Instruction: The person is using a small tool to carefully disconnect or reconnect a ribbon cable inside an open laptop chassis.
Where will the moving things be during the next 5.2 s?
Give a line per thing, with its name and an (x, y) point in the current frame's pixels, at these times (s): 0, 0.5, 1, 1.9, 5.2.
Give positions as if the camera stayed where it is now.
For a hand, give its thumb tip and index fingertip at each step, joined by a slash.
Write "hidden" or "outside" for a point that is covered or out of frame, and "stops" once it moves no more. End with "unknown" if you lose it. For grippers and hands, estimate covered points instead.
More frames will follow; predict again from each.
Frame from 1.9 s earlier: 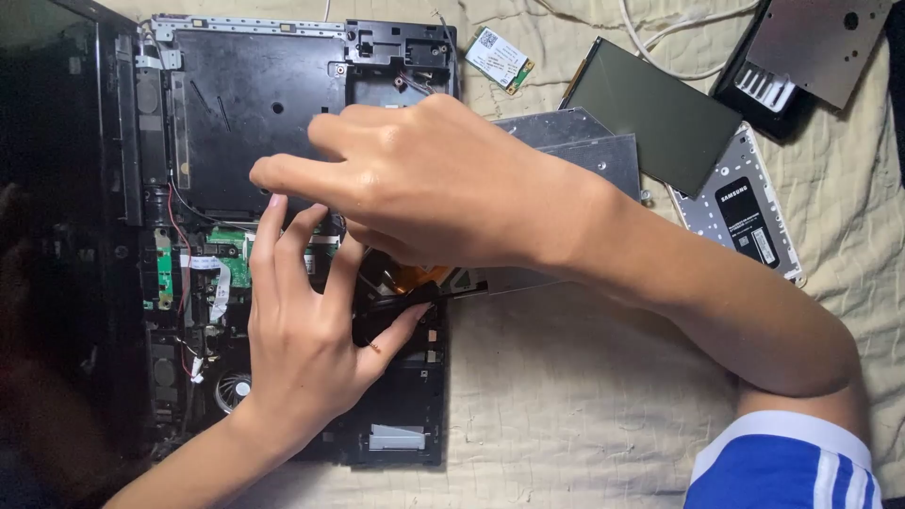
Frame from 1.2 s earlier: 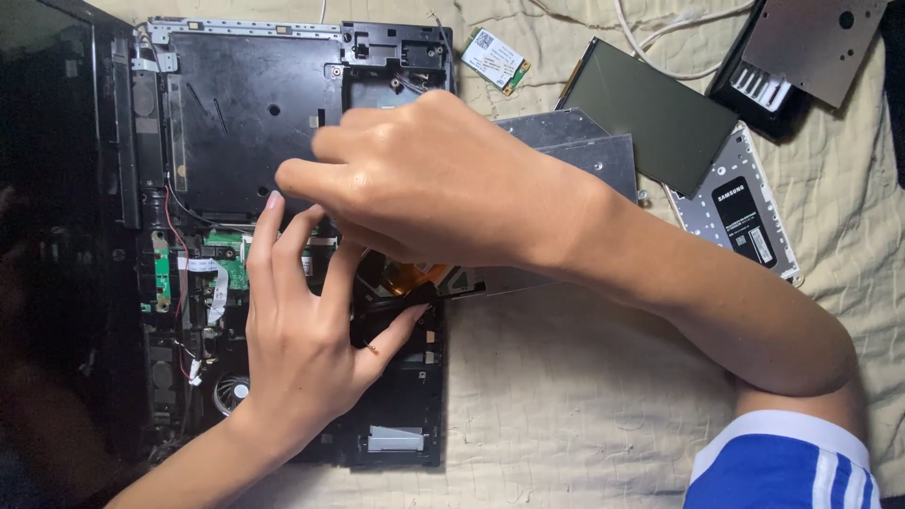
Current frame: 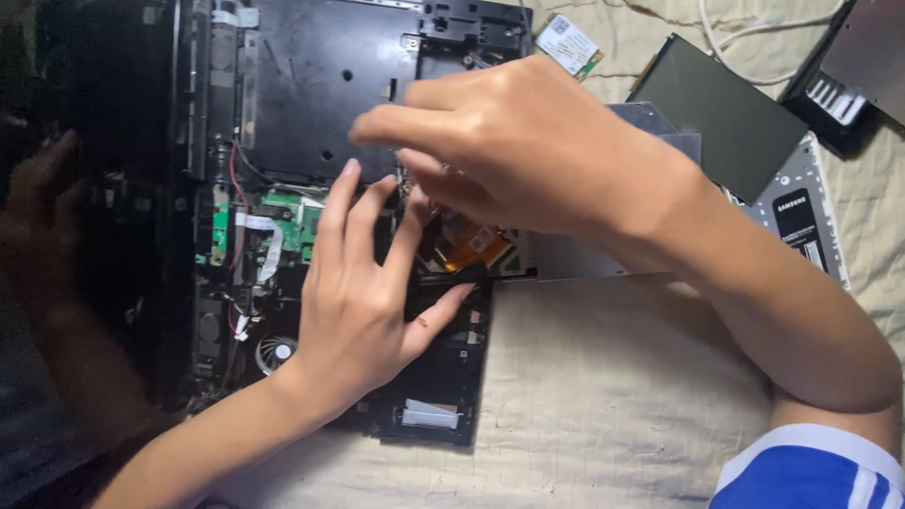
small silver precision screwdriver: (404, 167) (396, 157) (407, 144) (471, 137) hidden
right hand: (419, 158)/(377, 134) (400, 138)/(371, 123) (411, 133)/(381, 119) (447, 130)/(390, 81) unknown

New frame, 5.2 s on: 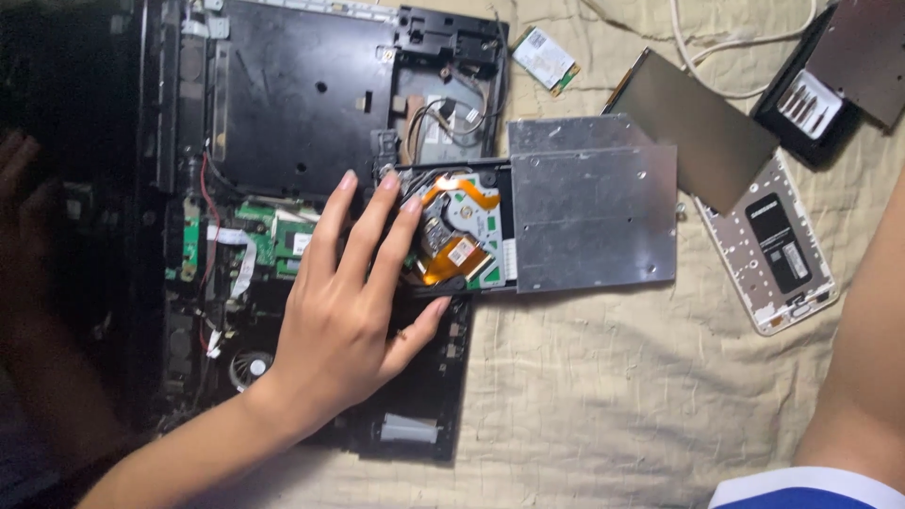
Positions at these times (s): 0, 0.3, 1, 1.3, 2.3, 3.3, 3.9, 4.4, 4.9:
small silver precision screwdriver: hidden (636, 136) (508, 230) (497, 227) hidden hidden hidden hidden hidden
left hand: (443, 298)/(414, 199) (446, 300)/(444, 218) (461, 347)/(481, 260) (464, 343)/(483, 256) (462, 332)/(487, 256) (452, 330)/(485, 258) stops

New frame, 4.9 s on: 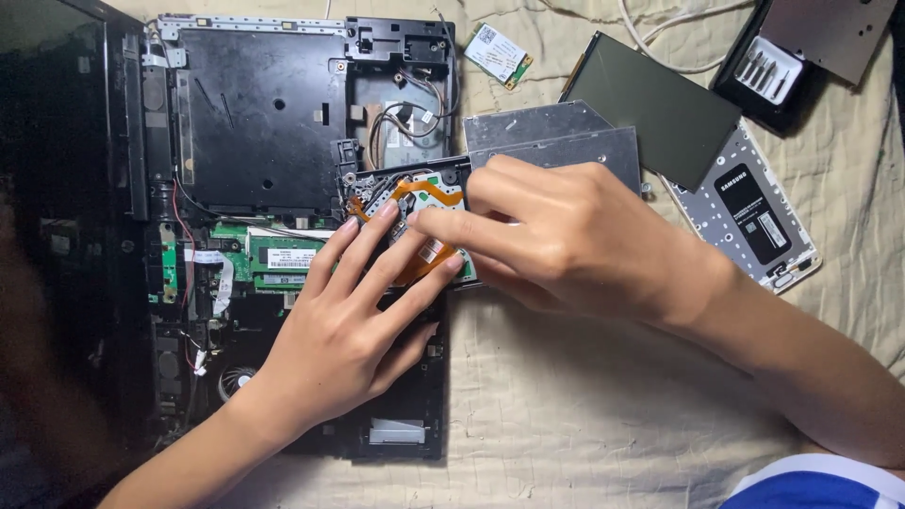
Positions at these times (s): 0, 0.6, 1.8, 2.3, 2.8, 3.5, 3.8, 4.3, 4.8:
left hand: (431, 323)/(454, 254) (433, 324)/(457, 253) (438, 328)/(454, 254) (465, 359)/(450, 260) stops

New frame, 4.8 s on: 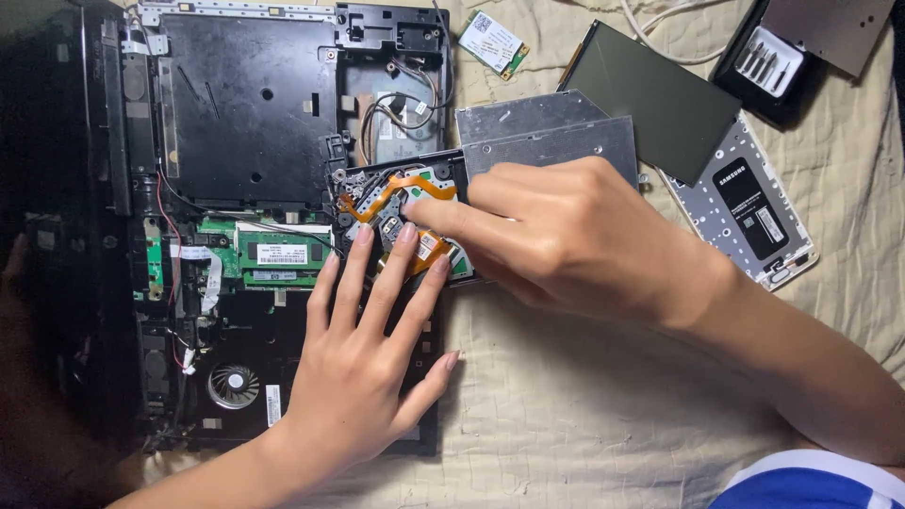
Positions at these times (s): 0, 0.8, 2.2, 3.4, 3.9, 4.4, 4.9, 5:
right hand: (463, 234)/(421, 204) (460, 250)/(416, 213) (460, 236)/(423, 208) (461, 240)/(424, 213) (454, 257)/(409, 224) (461, 256)/(415, 224) (471, 238)/(437, 218) (467, 243)/(426, 217)

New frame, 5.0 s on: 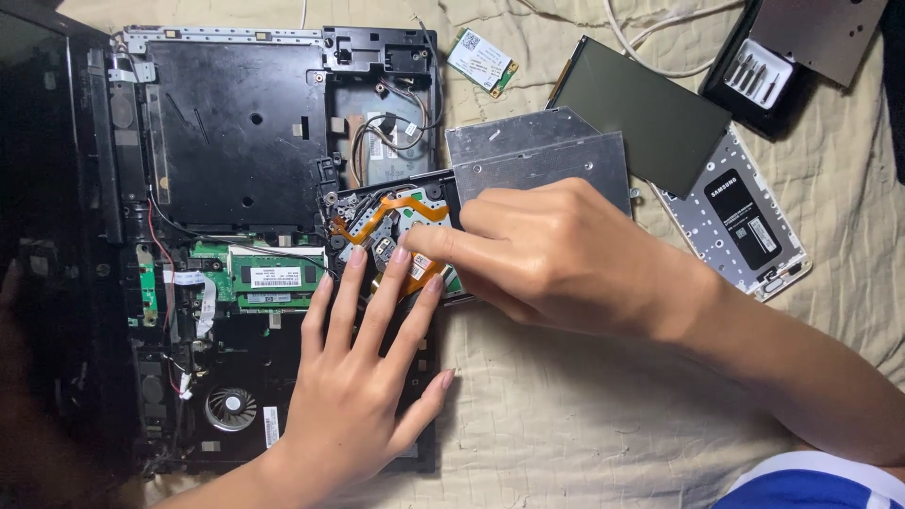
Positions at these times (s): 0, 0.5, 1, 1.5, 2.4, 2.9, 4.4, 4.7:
right hand: (458, 262)/(415, 239) (449, 246)/(438, 238) (460, 281)/(401, 239) (454, 258)/(422, 235) (450, 277)/(398, 246) (457, 263)/(416, 237) (453, 259)/(428, 240) (461, 265)/(408, 231)

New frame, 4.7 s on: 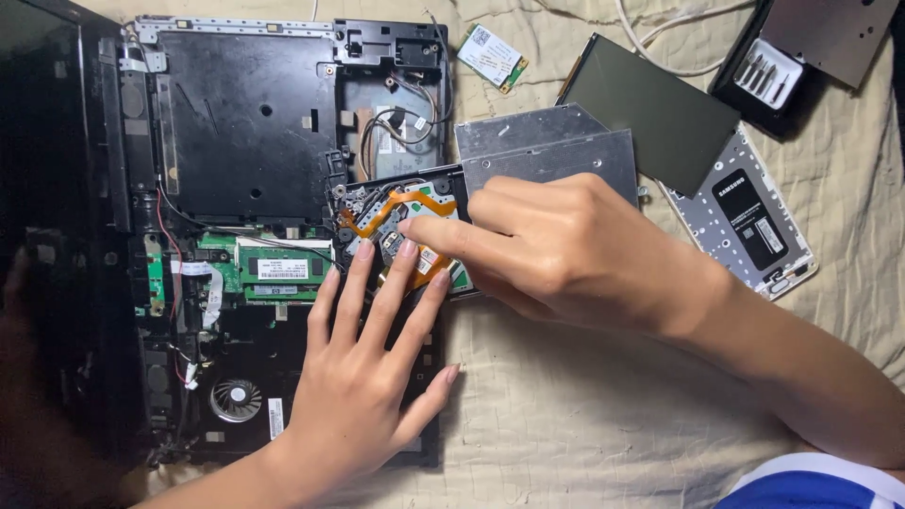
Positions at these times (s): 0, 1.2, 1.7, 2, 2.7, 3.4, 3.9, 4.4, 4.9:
right hand: (466, 260)/(415, 224) (475, 251)/(424, 221) (484, 257)/(428, 222) (471, 247)/(449, 223) (471, 259)/(414, 222) (470, 252)/(440, 230) (463, 251)/(418, 214) (458, 271)/(415, 226) (465, 252)/(426, 232)

